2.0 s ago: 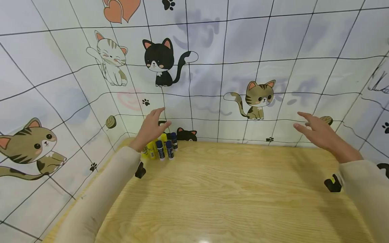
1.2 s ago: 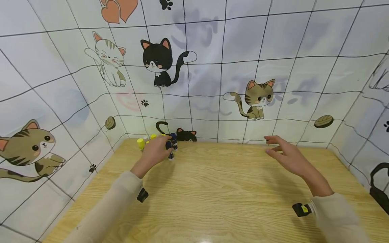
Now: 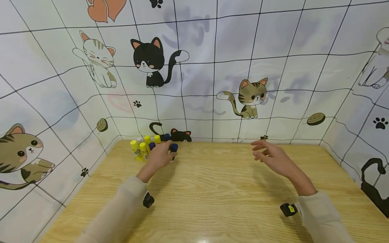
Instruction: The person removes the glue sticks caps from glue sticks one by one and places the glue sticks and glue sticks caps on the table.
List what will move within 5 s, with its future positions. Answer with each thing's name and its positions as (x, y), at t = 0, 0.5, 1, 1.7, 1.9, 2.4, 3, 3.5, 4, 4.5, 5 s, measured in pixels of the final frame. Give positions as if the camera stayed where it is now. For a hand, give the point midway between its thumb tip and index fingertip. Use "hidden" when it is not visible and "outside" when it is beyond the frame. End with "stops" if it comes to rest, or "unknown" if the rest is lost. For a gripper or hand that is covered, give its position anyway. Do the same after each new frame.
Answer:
blue glue stick: (173, 156) (193, 154) (214, 158) (222, 162) (222, 162) (223, 162) (221, 161) (221, 165) (220, 162) (221, 146) (223, 144)
dark blue glue stick cap: (174, 147) (196, 146) (219, 151) (229, 158) (229, 157) (230, 158) (249, 144) (246, 151) (245, 155) stops
left hand: (178, 148) (202, 148) (223, 153) (230, 164) (230, 164) (230, 165) (226, 165) (225, 167) (226, 161) (226, 144) (227, 144)
right hand: (255, 149) (246, 148) (238, 148) (231, 155) (230, 158) (231, 160) (248, 147) (245, 153) (244, 157) stops

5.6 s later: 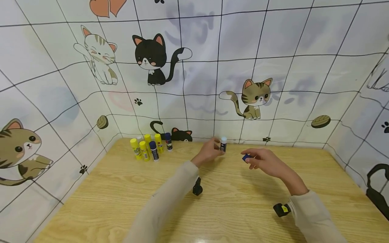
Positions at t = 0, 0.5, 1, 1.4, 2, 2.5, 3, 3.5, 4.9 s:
dark blue glue stick cap: (247, 158) (249, 155) (264, 155) (271, 155) stops
blue glue stick: (155, 155) (155, 155) (155, 155) (155, 155) (155, 154) (156, 156) (157, 155) (159, 154) (194, 154)
dark blue glue stick cap: (153, 145) (153, 145) (153, 145) (152, 145) (152, 144) (153, 144) (155, 144) (159, 144) (197, 148)
left hand: (225, 147) (216, 154) (194, 148) (169, 136) (159, 140) (161, 142) (161, 142) (164, 146) (202, 151)
right hand: (246, 158) (252, 155) (265, 154) (272, 154) (273, 153) (268, 150) (257, 151) (252, 157) (246, 159)

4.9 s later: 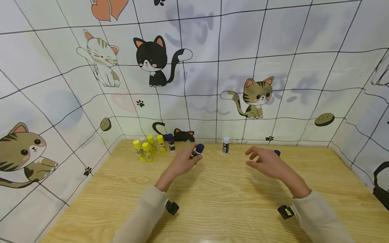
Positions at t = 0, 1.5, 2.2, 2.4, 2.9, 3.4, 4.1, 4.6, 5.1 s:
blue glue stick: (196, 155) (225, 170) (226, 170) (226, 171) (227, 169) (227, 169) (219, 165) (216, 163) (212, 151)
dark blue glue stick cap: (199, 148) (232, 166) (233, 166) (233, 166) (235, 166) (236, 165) (251, 152) (257, 160) (256, 165)
left hand: (204, 151) (230, 174) (230, 174) (230, 174) (231, 173) (231, 172) (224, 168) (219, 166) (217, 149)
right hand: (249, 159) (232, 167) (233, 168) (234, 168) (235, 166) (236, 166) (251, 154) (257, 163) (257, 167)

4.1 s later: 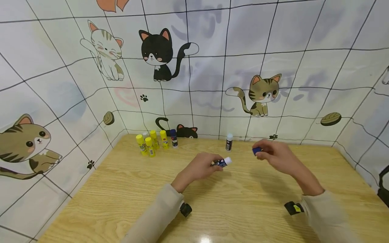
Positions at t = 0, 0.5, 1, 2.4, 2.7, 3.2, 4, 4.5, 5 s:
blue glue stick: (223, 163) (220, 161) (216, 148) (217, 142) stops
dark blue glue stick cap: (257, 151) (262, 159) (261, 163) (278, 158) (301, 150) (299, 155) stops
left hand: (228, 166) (222, 164) (220, 146) (215, 152) (214, 158) (212, 157) (211, 159) (196, 146) (178, 130)
right hand: (256, 152) (262, 161) (261, 165) (279, 158) (302, 149) (301, 153) (296, 150) (271, 159) (264, 162)

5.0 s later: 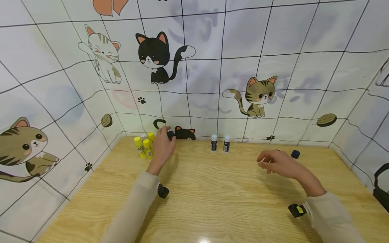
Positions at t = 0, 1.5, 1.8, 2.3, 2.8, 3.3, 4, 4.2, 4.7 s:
dark glue stick with red mark: (171, 142) (207, 156) (217, 165) (226, 171) (227, 172) (227, 172) (227, 170) (220, 166) (222, 170)
dark blue glue stick cap: (171, 134) (211, 150) (224, 162) (234, 168) (236, 168) (237, 167) (240, 165) (252, 157) (253, 163)
left hand: (175, 132) (216, 154) (226, 165) (234, 174) (235, 176) (236, 175) (232, 173) (225, 171) (226, 173)
right hand: (261, 163) (253, 168) (247, 169) (238, 168) (236, 170) (236, 170) (239, 167) (248, 161) (250, 167)

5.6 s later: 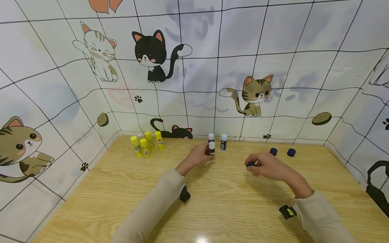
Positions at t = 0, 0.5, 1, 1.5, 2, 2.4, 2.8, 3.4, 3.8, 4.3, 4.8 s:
dark blue glue stick cap: (250, 165) (263, 164) (276, 160) stops
yellow glue stick: (145, 148) (145, 148) (145, 148) (145, 148) (145, 148) (145, 147) (145, 146) (145, 144) (150, 146) (181, 154) (204, 162)
left hand: (216, 154) (209, 161) (218, 172) (219, 174) (202, 157) (167, 136) (151, 136) (148, 142) (155, 150) (186, 158) (208, 168)
right hand: (248, 168) (262, 164) (277, 160) (277, 159) (273, 157) (266, 156) (258, 159) (254, 162) (253, 164) (248, 166) (241, 166)

